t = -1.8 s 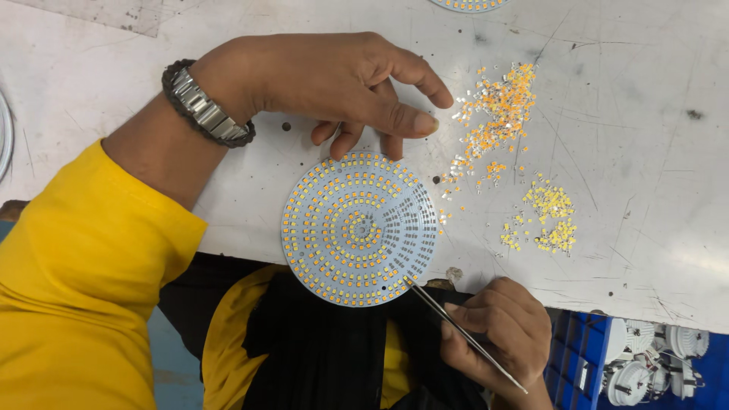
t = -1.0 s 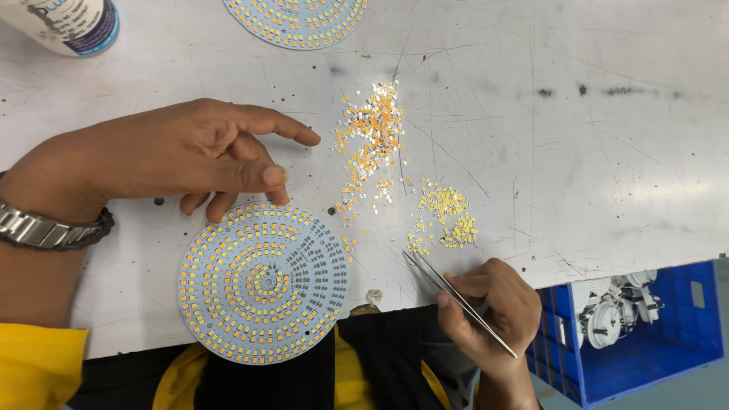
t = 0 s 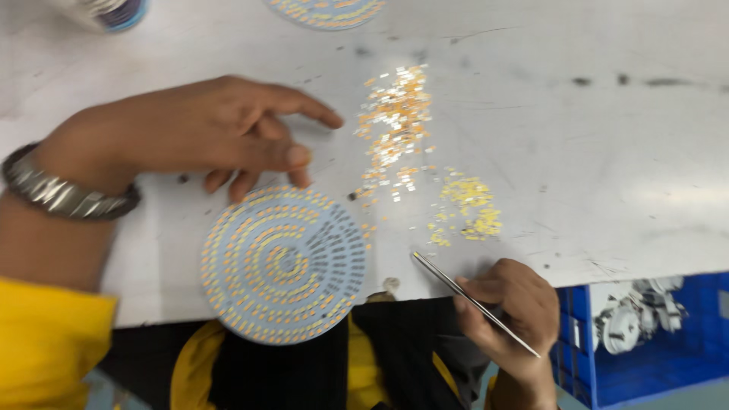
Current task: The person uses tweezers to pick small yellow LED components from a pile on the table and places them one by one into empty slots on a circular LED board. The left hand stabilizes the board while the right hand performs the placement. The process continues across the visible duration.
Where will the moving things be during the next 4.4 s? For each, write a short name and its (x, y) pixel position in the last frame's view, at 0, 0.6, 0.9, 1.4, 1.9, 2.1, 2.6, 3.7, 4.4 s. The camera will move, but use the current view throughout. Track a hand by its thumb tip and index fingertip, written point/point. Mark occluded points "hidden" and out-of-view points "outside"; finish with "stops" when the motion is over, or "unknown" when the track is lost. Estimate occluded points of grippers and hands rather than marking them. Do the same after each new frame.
metal tweezers: (475, 304) (423, 329) (448, 331) (502, 303) (506, 300) (501, 298) (465, 321) (507, 297) (500, 306)
left hand: (312, 167)/(340, 124) (318, 159)/(342, 120) (317, 164)/(344, 124) (315, 173)/(329, 128) (313, 171)/(328, 128) (316, 171)/(332, 126) (318, 158)/(341, 119) (329, 167)/(341, 125) (328, 167)/(337, 126)
right hand: (451, 291)/(466, 289) (394, 319)/(410, 310) (423, 308)/(439, 305) (485, 289)/(497, 287) (487, 284)/(499, 285) (484, 284)/(497, 284) (441, 306)/(451, 303) (487, 278)/(502, 280) (480, 296)/(493, 291)

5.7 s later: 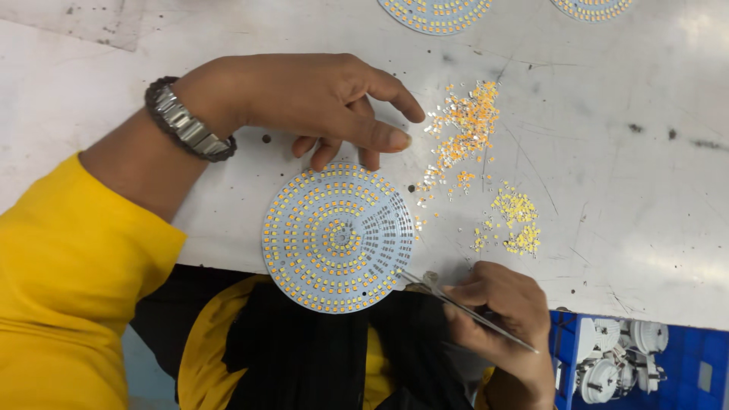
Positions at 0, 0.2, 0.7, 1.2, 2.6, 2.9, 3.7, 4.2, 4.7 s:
metal tweezers: (468, 311) (468, 308) (492, 313) (521, 308) (504, 301) (486, 297) (479, 292) (490, 269) (494, 266)
right hand: (449, 304)/(461, 295) (443, 302)/(456, 293) (471, 302)/(482, 296) (503, 293)/(516, 294) (480, 290)/(489, 282) (463, 292)/(473, 281) (461, 287)/(471, 278) (471, 263)/(482, 256) (470, 258)/(484, 250)

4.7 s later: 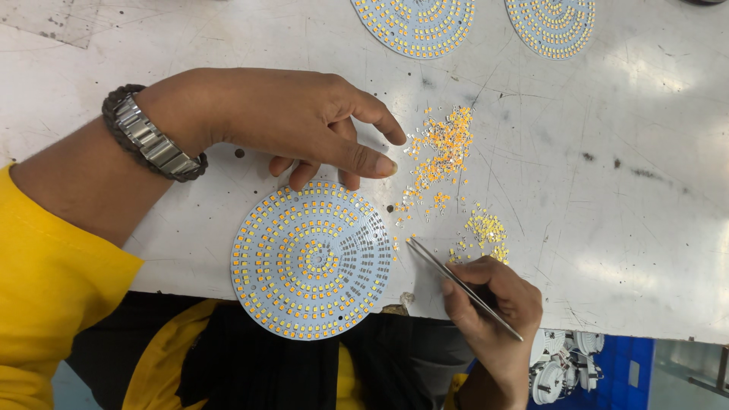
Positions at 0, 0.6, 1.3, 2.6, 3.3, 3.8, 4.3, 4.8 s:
metal tweezers: (466, 289) (466, 291) (446, 347) (463, 304) (424, 340) (465, 290) (469, 311) (463, 305)
right hand: (443, 281)/(457, 273) (443, 285)/(457, 279) (425, 335)/(438, 326) (443, 294)/(453, 289) (402, 328)/(417, 323) (450, 277)/(457, 272) (449, 293)/(457, 296) (446, 288)/(457, 290)

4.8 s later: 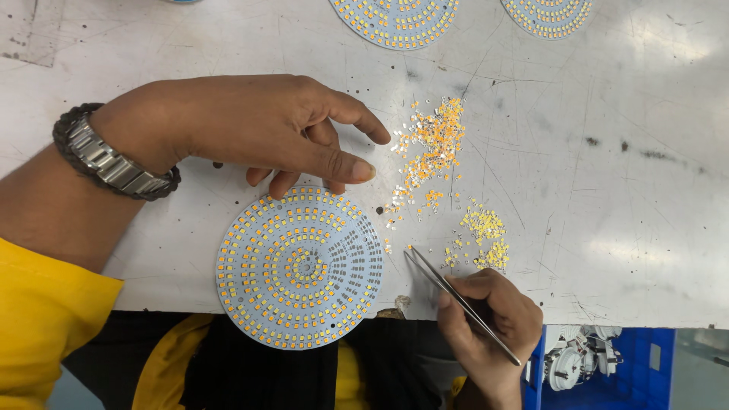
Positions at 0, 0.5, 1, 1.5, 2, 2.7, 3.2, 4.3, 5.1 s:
metal tweezers: (464, 306) (449, 318) (435, 323) (456, 285) (446, 313) (458, 310) (453, 294) (457, 285) (456, 282)
right hand: (445, 289)/(457, 290) (424, 314)/(436, 302) (413, 318)/(428, 306) (435, 279)/(446, 268) (422, 306)/(433, 296) (431, 302)/(441, 294) (433, 290)/(444, 279) (436, 281)/(446, 267) (437, 278)/(447, 264)

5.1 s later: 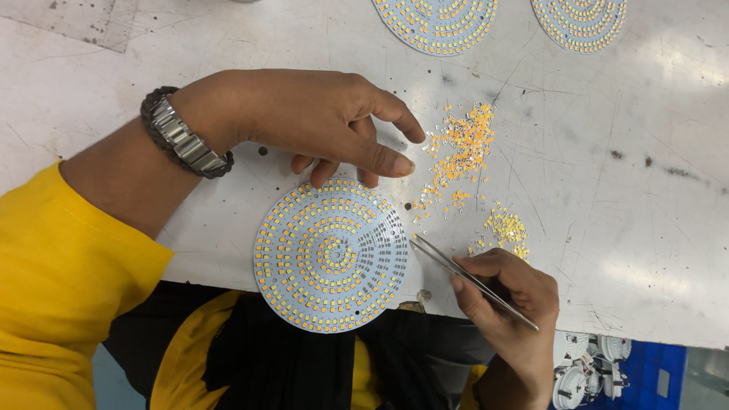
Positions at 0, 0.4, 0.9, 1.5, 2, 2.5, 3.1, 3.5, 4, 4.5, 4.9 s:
metal tweezers: (475, 282) (468, 289) (466, 291) (482, 263) (482, 276) (455, 305) (436, 316) (475, 272) (480, 269) (473, 277) (449, 300)
right hand: (456, 277)/(467, 264) (447, 289)/(453, 277) (446, 293)/(451, 278) (462, 254)/(473, 248) (456, 268)/(469, 260) (430, 296)/(442, 286) (414, 305)/(429, 299) (459, 261)/(465, 254) (460, 257)/(468, 250) (451, 270)/(459, 262) (426, 301)/(433, 285)

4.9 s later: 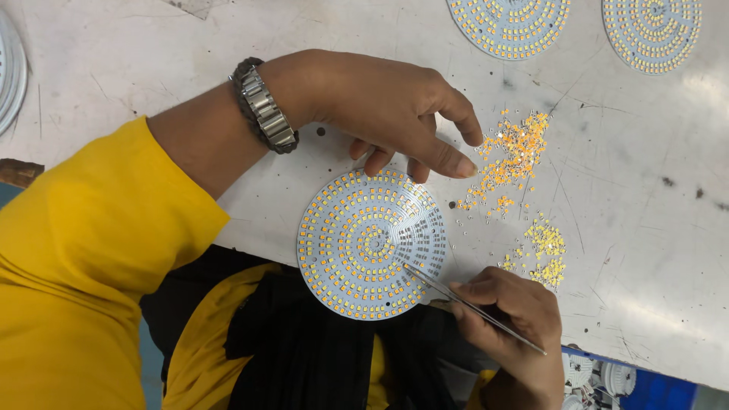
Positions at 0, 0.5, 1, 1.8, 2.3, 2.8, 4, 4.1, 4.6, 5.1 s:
metal tweezers: (475, 309) (472, 308) (522, 278) (518, 279) (476, 306) (477, 297) (721, 330) outside (577, 278) (587, 342)
left hand: (464, 178)/(464, 139) (461, 178)/(464, 141) (458, 192)/(457, 145) (456, 193)/(459, 148) (456, 177)/(461, 142) (460, 176)/(462, 138) (419, 188)/(421, 147) (424, 190)/(428, 147) (450, 195)/(448, 148) (452, 195)/(449, 146)
right hand: (450, 307)/(459, 292) (457, 303)/(468, 294) (507, 265)/(514, 263) (497, 264)/(507, 259) (455, 299)/(469, 289) (454, 297)/(464, 284) outside/(711, 345) outside/(720, 350) (593, 302)/(583, 281) (581, 323)/(582, 325)

